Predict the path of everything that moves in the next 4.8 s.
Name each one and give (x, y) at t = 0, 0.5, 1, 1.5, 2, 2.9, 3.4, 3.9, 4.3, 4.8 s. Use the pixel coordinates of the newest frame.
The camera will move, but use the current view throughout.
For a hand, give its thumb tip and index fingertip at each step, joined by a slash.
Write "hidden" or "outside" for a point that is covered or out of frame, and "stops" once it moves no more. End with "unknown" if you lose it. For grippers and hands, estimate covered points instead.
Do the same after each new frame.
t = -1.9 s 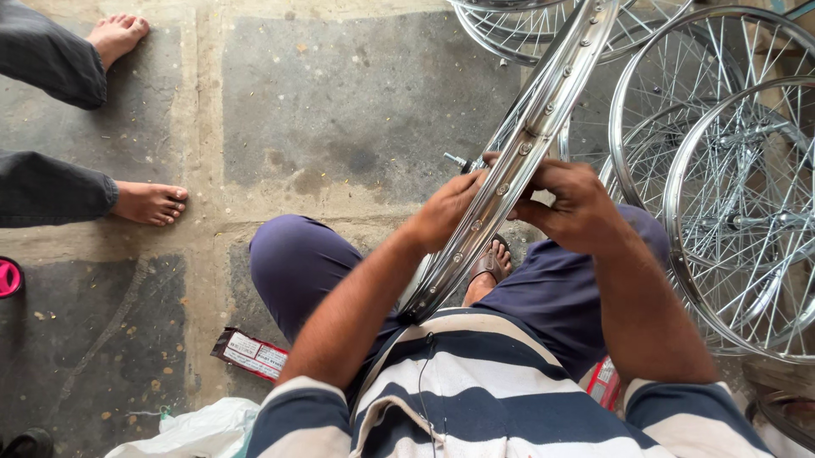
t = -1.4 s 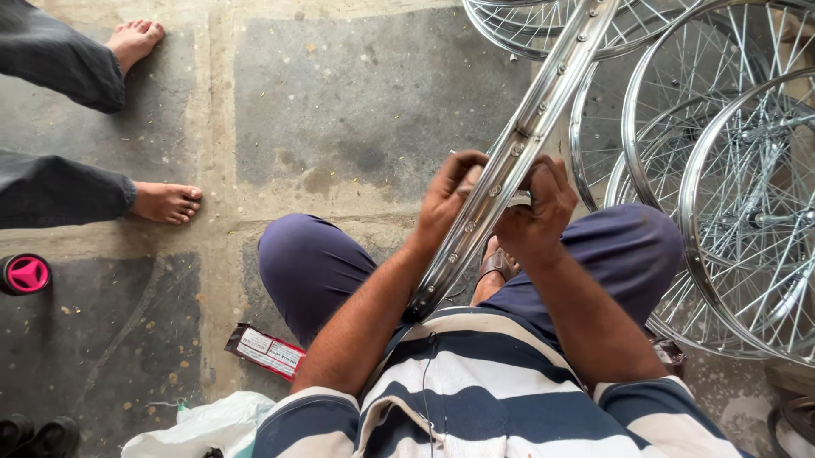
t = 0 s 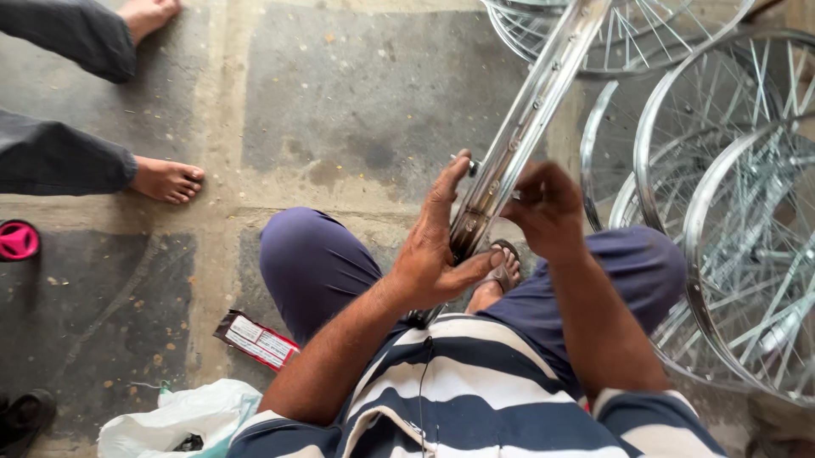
chrome spoked bicycle wheel: (506, 159) (507, 161) (508, 161) (513, 166) (520, 173) (533, 172) (541, 164) (536, 164) (528, 163) (529, 169)
left hand: (498, 258)/(456, 159) (498, 263)/(453, 162) (504, 267)/(462, 167) (513, 263)/(471, 156) (495, 258)/(494, 156) (507, 279)/(495, 188) (516, 278)/(500, 183) (509, 273)/(494, 181) (502, 271)/(487, 183) (505, 275)/(486, 185)
right hand: (488, 201)/(504, 173) (491, 184)/(510, 172) (495, 197)/(504, 165) (506, 205)/(519, 180) (532, 210)/(543, 191) (545, 214)/(542, 184) (499, 205)/(500, 177) (522, 200)/(527, 171) (524, 223)/(536, 191) (494, 207)/(502, 188)

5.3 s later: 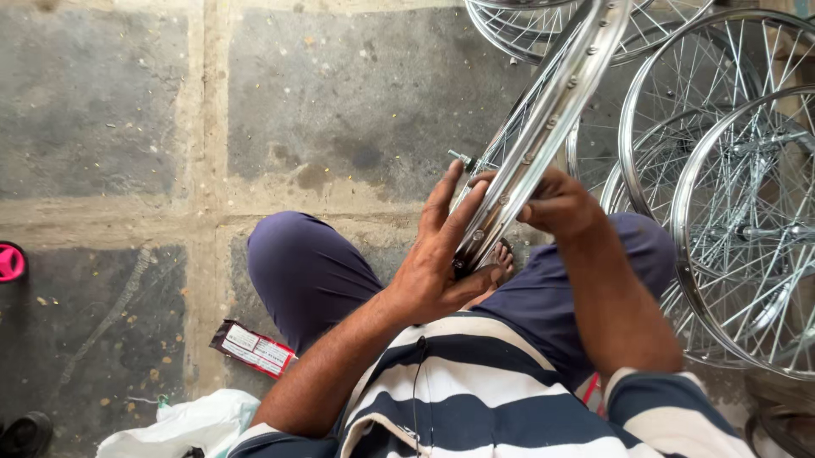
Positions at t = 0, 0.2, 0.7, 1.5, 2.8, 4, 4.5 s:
left hand: (504, 272)/(482, 186) (503, 272)/(479, 185) (501, 274)/(475, 182) (502, 275)/(477, 186) (499, 275)/(474, 188) (503, 278)/(479, 189) (506, 266)/(473, 169)
right hand: (518, 212)/(496, 191) (500, 195)/(513, 175) (517, 211)/(505, 174) (499, 212)/(497, 174) (507, 208)/(495, 177) (517, 203)/(508, 180) (498, 207)/(510, 191)

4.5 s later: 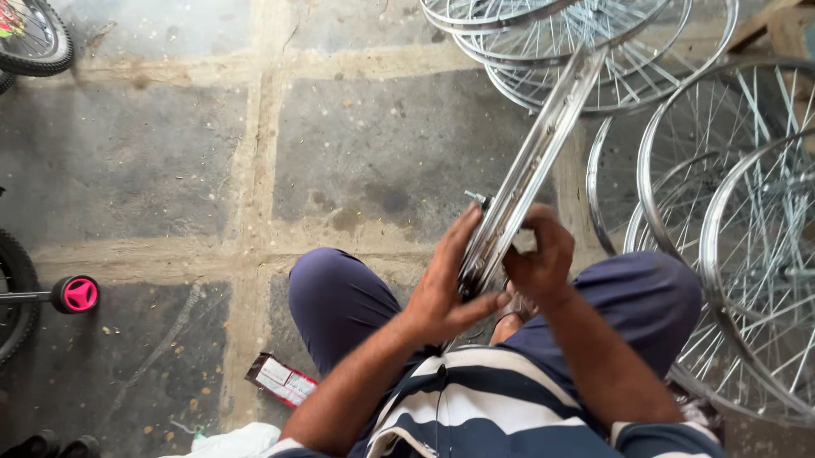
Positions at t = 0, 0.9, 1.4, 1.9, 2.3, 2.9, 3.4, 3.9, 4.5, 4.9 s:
chrome spoked bicycle wheel: (514, 201) (503, 188) (490, 201) (491, 202) (492, 201) (516, 194) (512, 194) (504, 201) stops
left hand: (509, 295)/(474, 207) (503, 266)/(464, 180) (502, 277)/(450, 187) (497, 280)/(449, 191) (503, 281)/(455, 193) (509, 281)/(468, 188) (509, 297)/(466, 197) (498, 290)/(458, 202) (497, 293)/(457, 206) (490, 291)/(465, 221)
right hand: (504, 243)/(515, 228) (497, 221)/(508, 194) (475, 224)/(481, 196) (470, 232)/(483, 213) (476, 222)/(477, 203) (509, 234)/(519, 219) (505, 213)/(516, 194) (483, 245)/(479, 215) (508, 245)/(510, 216) (496, 255)/(497, 220)

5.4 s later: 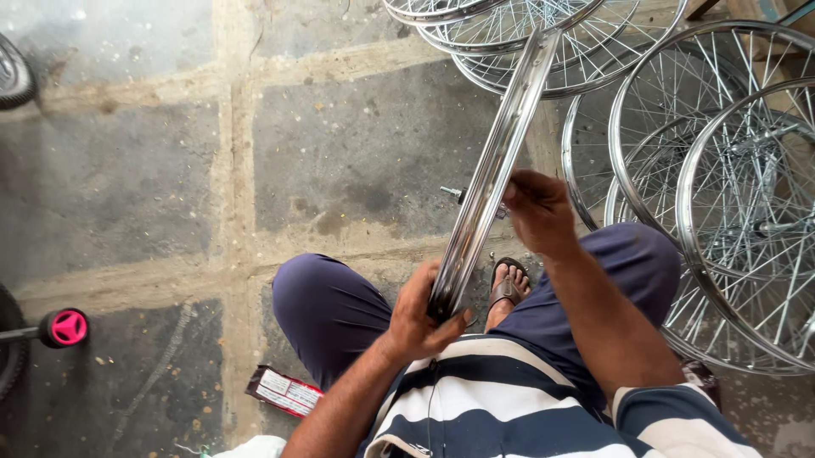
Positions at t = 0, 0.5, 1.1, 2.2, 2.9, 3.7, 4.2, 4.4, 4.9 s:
chrome spoked bicycle wheel: (484, 193) (464, 195) (475, 196) (492, 200) (492, 194) (483, 194) (477, 202) (482, 197) (471, 198)
left hand: (467, 312)/(456, 274) (448, 221)/(462, 198) (451, 212)/(472, 216) (477, 214)/(503, 215) (464, 211)/(483, 200) (450, 182)/(453, 158) (482, 252)/(448, 167) (471, 274)/(439, 190) (483, 287)/(430, 197)
right hand: (504, 195)/(500, 175) (468, 230)/(473, 184) (467, 205)/(483, 201) (488, 239)/(484, 204) (474, 225)/(480, 199) (479, 240)/(478, 212) (503, 215)/(517, 196) (497, 225)/(496, 206) (465, 251)/(478, 227)

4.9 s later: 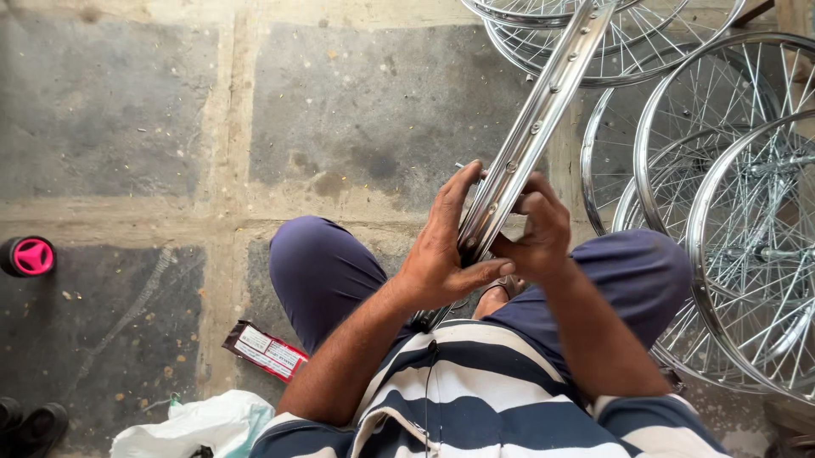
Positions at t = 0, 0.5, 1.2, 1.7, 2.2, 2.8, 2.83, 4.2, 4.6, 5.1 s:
chrome spoked bicycle wheel: (509, 170) (488, 183) (507, 177) (520, 168) (526, 177) (518, 171) (518, 171) (523, 172) (529, 180) (534, 173)
left hand: (508, 267)/(469, 163) (498, 267)/(454, 165) (508, 271)/(467, 164) (516, 278)/(479, 164) (516, 282)/(484, 172) (511, 274)/(471, 169) (511, 274)/(471, 169) (492, 192)/(512, 175) (507, 185)/(525, 189) (505, 186)/(531, 182)
right hand: (490, 226)/(508, 202) (471, 223)/(462, 201) (475, 216)/(475, 184) (495, 230)/(509, 205) (497, 214)/(503, 190) (499, 215)/(503, 186) (499, 209)/(508, 181) (522, 215)/(536, 172) (527, 220)/(531, 180) (523, 203)/(533, 168)

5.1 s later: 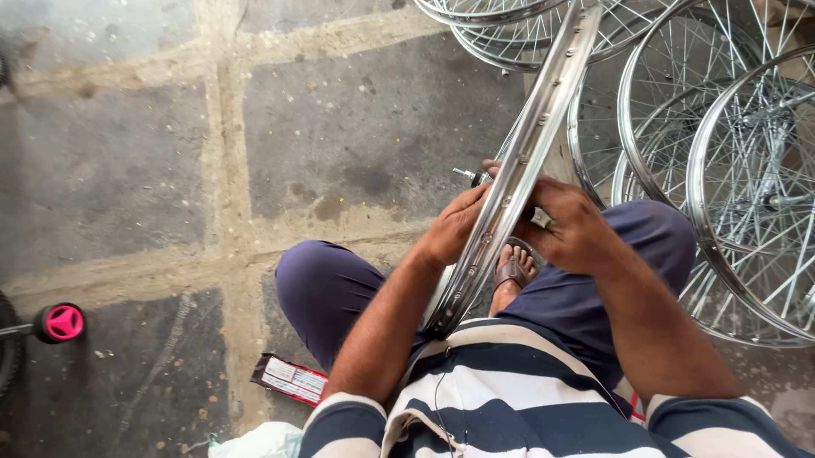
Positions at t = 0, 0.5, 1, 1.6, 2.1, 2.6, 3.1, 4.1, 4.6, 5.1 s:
chrome spoked bicycle wheel: (513, 178) (507, 182) (507, 181) (510, 181) (519, 181) (510, 183) (500, 176) (487, 183) (489, 173) (487, 173)
left hand: (490, 194)/(515, 185) (488, 206)/(512, 205) (477, 213)/(501, 194) (478, 207)/(503, 198) (483, 207)/(510, 202) (486, 203)/(506, 200) (517, 205)/(487, 111) (490, 265)/(443, 180) (503, 270)/(459, 179) (505, 260)/(459, 173)
right hand: (506, 209)/(507, 174) (503, 227)/(500, 189) (481, 213)/(495, 180) (491, 210)/(501, 195) (492, 213)/(503, 182) (495, 225)/(491, 190) (513, 219)/(502, 201) (478, 222)/(491, 204) (483, 201)/(486, 175) (471, 204)/(471, 183)

